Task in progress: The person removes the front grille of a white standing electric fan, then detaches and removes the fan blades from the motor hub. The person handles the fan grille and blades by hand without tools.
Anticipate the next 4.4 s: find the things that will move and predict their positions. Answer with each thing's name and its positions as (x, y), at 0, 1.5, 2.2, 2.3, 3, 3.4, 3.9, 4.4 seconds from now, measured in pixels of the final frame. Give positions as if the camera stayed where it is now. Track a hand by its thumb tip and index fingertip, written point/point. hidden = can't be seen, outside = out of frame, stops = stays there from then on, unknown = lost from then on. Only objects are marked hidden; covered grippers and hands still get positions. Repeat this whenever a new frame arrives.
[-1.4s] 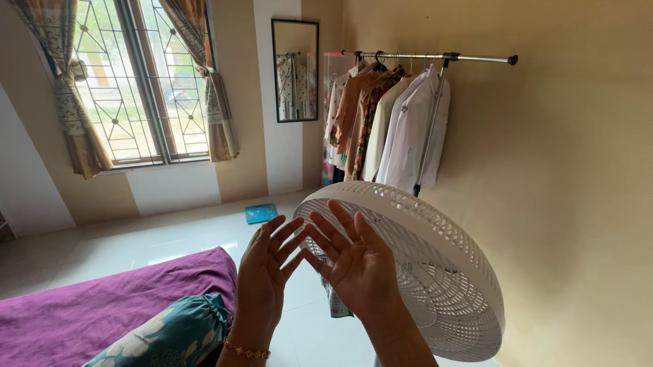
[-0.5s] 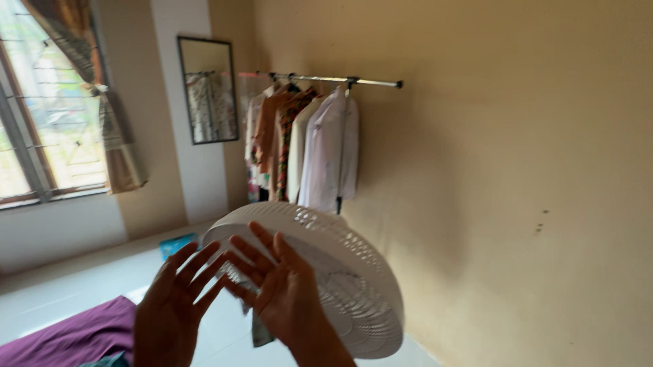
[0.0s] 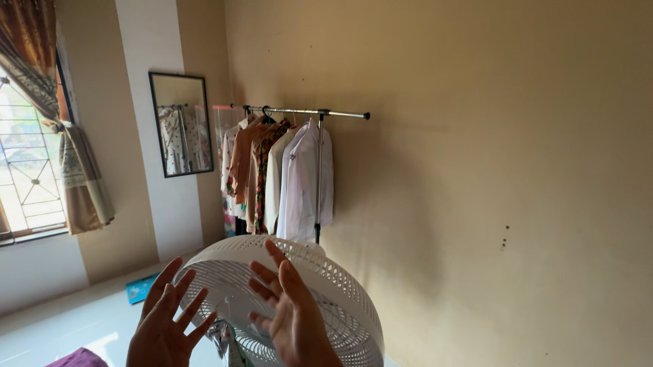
white standing electric fan: (267, 316) (268, 332) (277, 296) stops
green and white air freshener sachet: (230, 347) (230, 347) (230, 347) (230, 347) (224, 361) (225, 349) (231, 346) (222, 360)
left hand: (169, 280)/(176, 265) (222, 292)/(220, 262) (217, 297)/(223, 274) (211, 301)/(218, 280) (218, 338)/(220, 327) (231, 300)/(225, 295) (223, 296)/(222, 300) (226, 297)/(225, 301)
right hand: (286, 263)/(271, 245) (311, 286)/(314, 263) (276, 295)/(286, 260) (278, 300)/(287, 267) (248, 343)/(250, 324) (237, 319)/(238, 305) (230, 315)/(228, 305) (229, 309)/(229, 302)

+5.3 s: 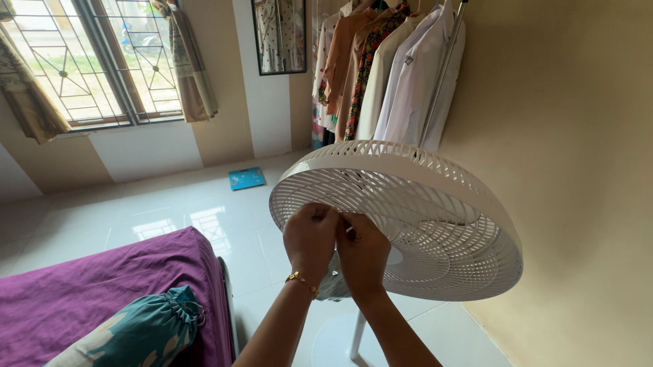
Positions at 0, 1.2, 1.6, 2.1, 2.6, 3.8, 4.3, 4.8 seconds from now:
green and white air freshener sachet: (333, 279) (325, 252) (320, 248) (320, 246) (319, 250) (321, 261) (329, 261) (320, 235)
left hand: (332, 212)/(331, 214) (321, 201)/(326, 208) (323, 200)/(330, 207) (328, 199)/(327, 211) (322, 205)/(327, 215) (325, 214)/(320, 212) (318, 206)/(323, 211) (323, 206)/(321, 221)
right hand: (337, 221)/(339, 216) (331, 221)/(330, 210) (335, 221)/(333, 203) (334, 222)/(332, 209) (331, 218)/(327, 213) (333, 225)/(331, 219) (334, 225)/(332, 220) (331, 229)/(337, 216)

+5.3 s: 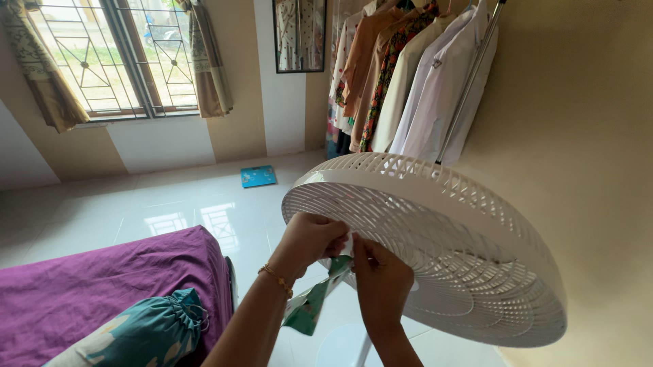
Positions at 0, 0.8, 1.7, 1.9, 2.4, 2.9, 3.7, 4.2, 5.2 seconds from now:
green and white air freshener sachet: (314, 298) (309, 270) (319, 250) (368, 290) (368, 288) (319, 287) outside outside outside
left hand: (345, 226)/(345, 238) (342, 220)/(344, 224) (345, 227)/(345, 233) (346, 226)/(345, 232) (341, 227)/(347, 229) (343, 252)/(348, 247) (319, 312)/(321, 304) outside outside
right hand: (355, 242)/(356, 242) (352, 237)/(349, 227) (351, 237)/(351, 232) (347, 235)/(350, 230) (349, 233)/(352, 224) (352, 236)/(351, 229) (346, 327)/(337, 317) outside outside

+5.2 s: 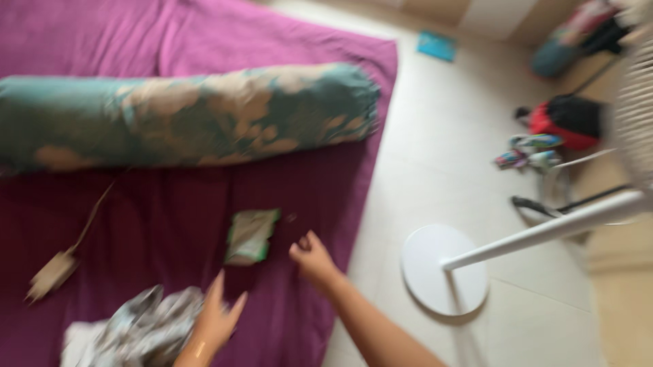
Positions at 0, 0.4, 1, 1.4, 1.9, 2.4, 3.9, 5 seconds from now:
white standing electric fan: (627, 153) (627, 153) (627, 153) (599, 143) (586, 163) (582, 164) (571, 149) (580, 135)
right hand: (290, 242)/(309, 227) (335, 253)/(346, 234) outside outside outside outside outside outside

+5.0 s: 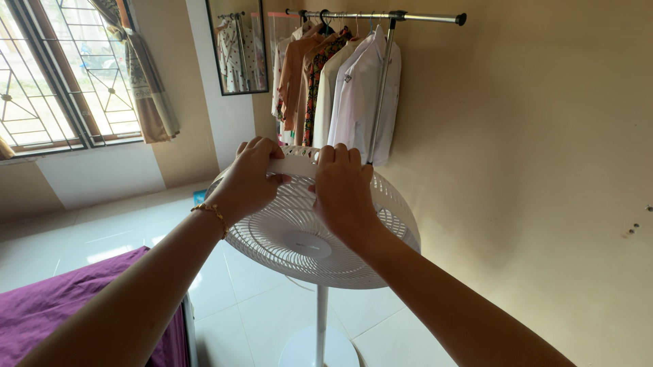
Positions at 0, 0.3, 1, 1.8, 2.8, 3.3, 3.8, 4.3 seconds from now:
white standing electric fan: (311, 222) (311, 219) (310, 216) (307, 224) (315, 188) (332, 189) (345, 182) (334, 189)
left hand: (289, 180)/(280, 159) (289, 181)/(282, 161) (287, 185)/(282, 164) (289, 201)/(286, 173) (287, 206)/(292, 178) (302, 203)/(304, 177) (313, 189)/(313, 164) (311, 196)/(316, 166)
right hand: (311, 190)/(325, 163) (319, 190)/(323, 164) (316, 192)/(321, 163) (299, 205)/(309, 175) (349, 213)/(329, 194) (352, 215)/(324, 182) (353, 202)/(331, 175) (336, 221)/(319, 181)

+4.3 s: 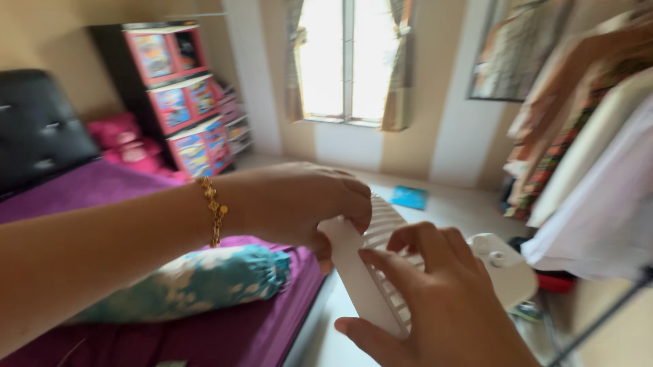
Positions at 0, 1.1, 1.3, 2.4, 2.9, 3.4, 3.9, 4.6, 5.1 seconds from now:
white standing electric fan: (377, 280) (315, 288) (318, 289) (321, 292) (339, 289) (348, 292) (364, 299) (370, 310) (362, 314)
left hand: (327, 272)/(364, 232) (322, 254)/(335, 217) (326, 256)/(339, 215) (312, 250)/(339, 219) (312, 238)/(333, 207) (320, 234)/(341, 204) (324, 235)/(345, 208) (318, 269)/(344, 214) (332, 237)/(308, 186)
right hand: (352, 328)/(368, 254) (333, 267)/(362, 239) (330, 269)/(360, 240) outside/(448, 363) outside outside outside outside (371, 357)/(371, 278)

